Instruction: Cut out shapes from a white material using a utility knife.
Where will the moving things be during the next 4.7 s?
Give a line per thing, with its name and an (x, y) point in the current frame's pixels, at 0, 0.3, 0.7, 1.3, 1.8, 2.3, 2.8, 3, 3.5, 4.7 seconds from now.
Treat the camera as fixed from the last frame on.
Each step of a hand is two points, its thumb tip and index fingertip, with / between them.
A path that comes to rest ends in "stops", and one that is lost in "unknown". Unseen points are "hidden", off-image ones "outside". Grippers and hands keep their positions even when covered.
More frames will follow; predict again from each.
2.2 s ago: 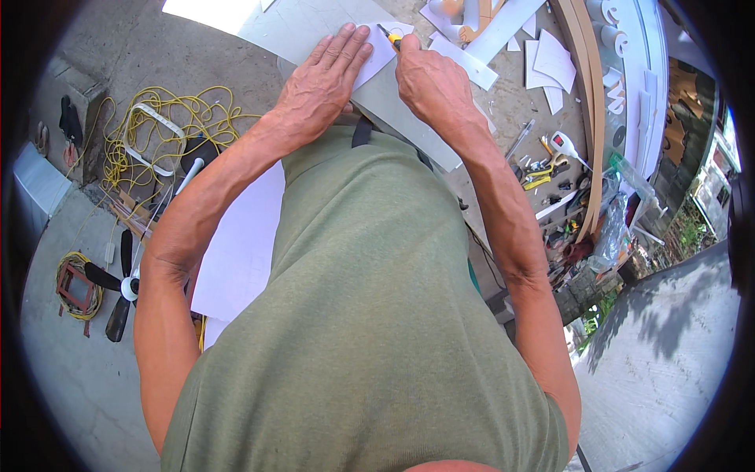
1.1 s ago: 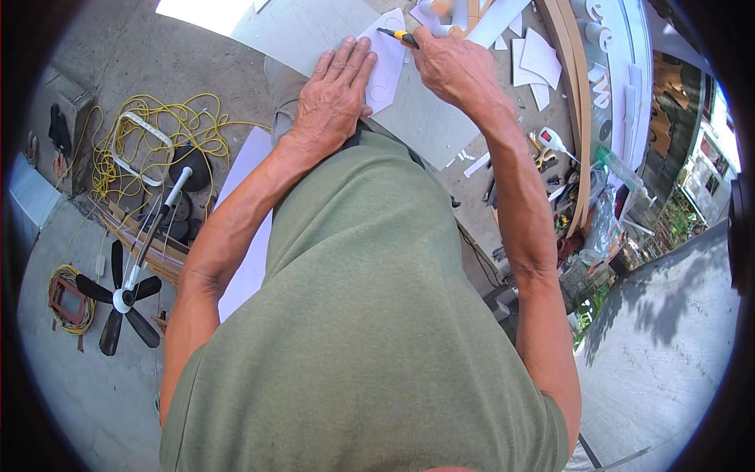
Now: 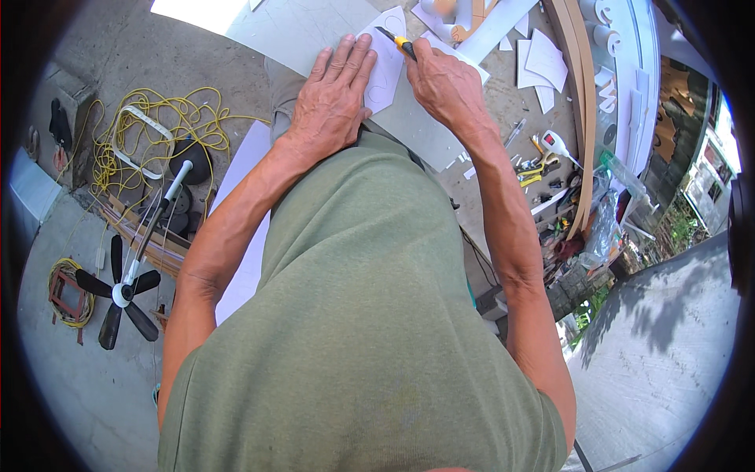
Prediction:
yellow and black utility knife: (403, 45) (406, 43) (401, 42) (403, 41) (402, 45) (399, 53) (389, 61) (389, 63) (391, 68) (483, 150)
left hand: (366, 110)/(375, 52) (366, 110)/(375, 52) (374, 114)/(376, 52) (375, 115)/(374, 53) (373, 115)/(373, 54) (373, 114)/(373, 53) (376, 113)/(377, 53) (375, 111)/(376, 52) (376, 111)/(376, 54) (353, 41)/(350, 23)
right hand: (412, 60)/(422, 61) (417, 57)/(427, 57) (413, 62)/(420, 61) (406, 74)/(413, 71) (397, 76)/(411, 75) (411, 92)/(417, 87) (415, 90)/(426, 88) (417, 92)/(428, 90) (420, 95)/(429, 94) (416, 96)/(422, 77)

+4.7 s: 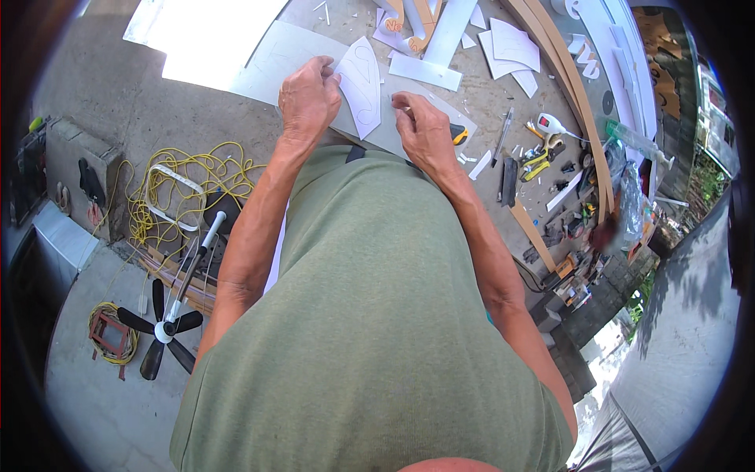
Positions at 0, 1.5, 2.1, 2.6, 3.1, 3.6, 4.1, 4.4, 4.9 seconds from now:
yellow and black utility knife: (457, 135) (457, 135) (457, 135) hidden hidden hidden hidden (417, 114) (423, 134)
white foam piece with drawn outline: (360, 86) (385, 109) (407, 98) (404, 124) (397, 117) (393, 115) (392, 109) (378, 99) (338, 95)
left hand: (334, 77)/(328, 62) (392, 94)/(388, 87) (403, 103)/(401, 83) (408, 106)/(409, 91) (397, 94)/(400, 89) (406, 105)/(400, 92) (403, 96)/(396, 83) (384, 79)/(379, 67) (346, 76)/(344, 65)
right hand: (400, 111)/(401, 93) (409, 90)/(399, 89) (419, 111)/(425, 94) (432, 111)/(425, 96) (429, 107)/(421, 93) (427, 104)/(420, 91) (427, 102)/(423, 95) (425, 126)/(430, 110) (427, 137)/(419, 126)

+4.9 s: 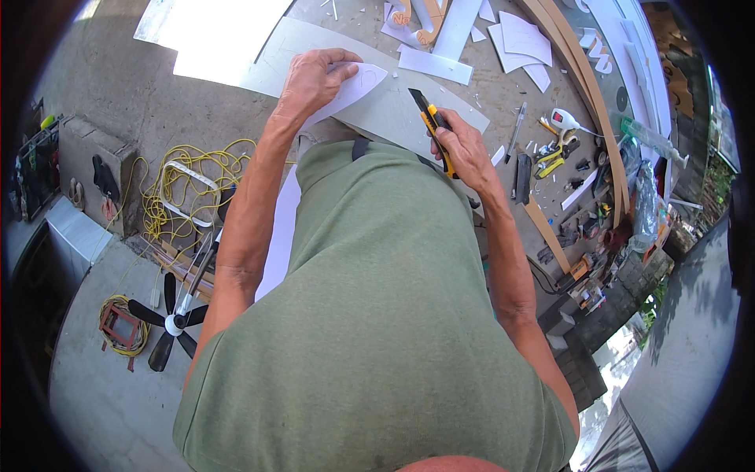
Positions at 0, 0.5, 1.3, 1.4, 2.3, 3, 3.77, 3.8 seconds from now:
yellow and black utility knife: (434, 127) (393, 105) (389, 98) (386, 98) (392, 98) (416, 100) (410, 102) (409, 102)
white foam piece with drawn outline: (348, 90) (350, 87) (350, 89) (351, 90) (355, 98) (375, 104) (381, 98) (381, 99)
left hand: (356, 70)/(354, 60) (367, 70)/(366, 60) (367, 73)/(364, 63) (367, 74)/(365, 65) (368, 72)/(362, 65) (381, 73)/(376, 67) stops
right hand: (439, 130)/(431, 120) (412, 118)/(407, 105) (406, 112)/(405, 100) (401, 112)/(403, 103) (409, 112)/(409, 99) (422, 117)/(435, 116) (412, 116)/(427, 116) (412, 117)/(427, 117)

